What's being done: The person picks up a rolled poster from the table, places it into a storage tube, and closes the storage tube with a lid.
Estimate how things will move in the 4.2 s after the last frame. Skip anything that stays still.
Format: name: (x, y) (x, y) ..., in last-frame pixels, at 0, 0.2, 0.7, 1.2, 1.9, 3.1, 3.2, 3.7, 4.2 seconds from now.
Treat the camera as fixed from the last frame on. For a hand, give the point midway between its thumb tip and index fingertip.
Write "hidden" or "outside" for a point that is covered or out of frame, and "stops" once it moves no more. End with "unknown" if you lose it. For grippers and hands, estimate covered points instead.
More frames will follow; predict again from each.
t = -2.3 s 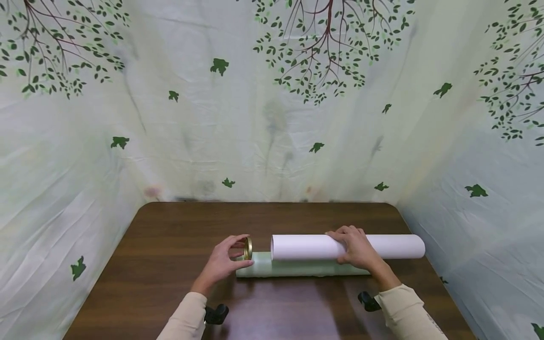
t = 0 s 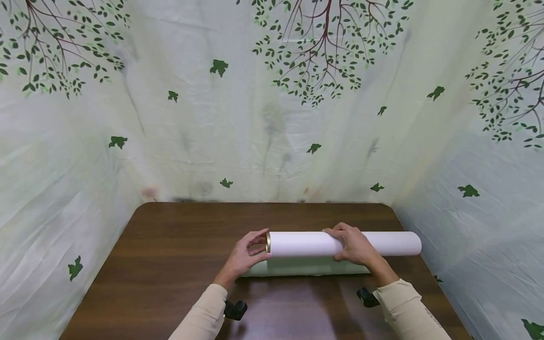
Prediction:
white storage tube: (345, 244) (345, 243) (344, 243) (343, 240) (344, 238) (339, 240) (339, 240) (338, 240) (334, 236)
right hand: (321, 243) (320, 243) (319, 243) (318, 242) (319, 239) (314, 240) (314, 241) (313, 241) (309, 237)

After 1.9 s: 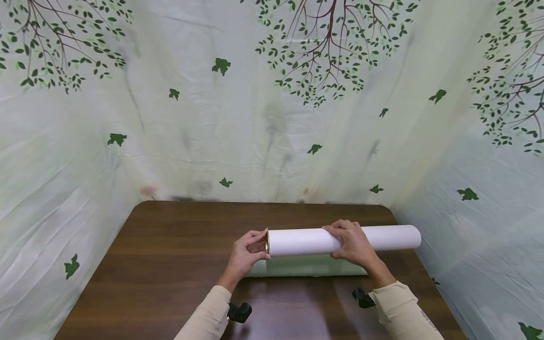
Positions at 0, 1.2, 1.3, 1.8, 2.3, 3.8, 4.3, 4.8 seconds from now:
white storage tube: (344, 240) (339, 241) (339, 242) (338, 242) (335, 237) (313, 225) (309, 228) (307, 231)
left hand: (262, 242) (258, 243) (259, 245) (263, 246) (271, 239) (257, 224) (255, 226) (253, 230)
right hand: (319, 240) (314, 241) (314, 242) (313, 242) (310, 238) (287, 225) (284, 228) (283, 231)

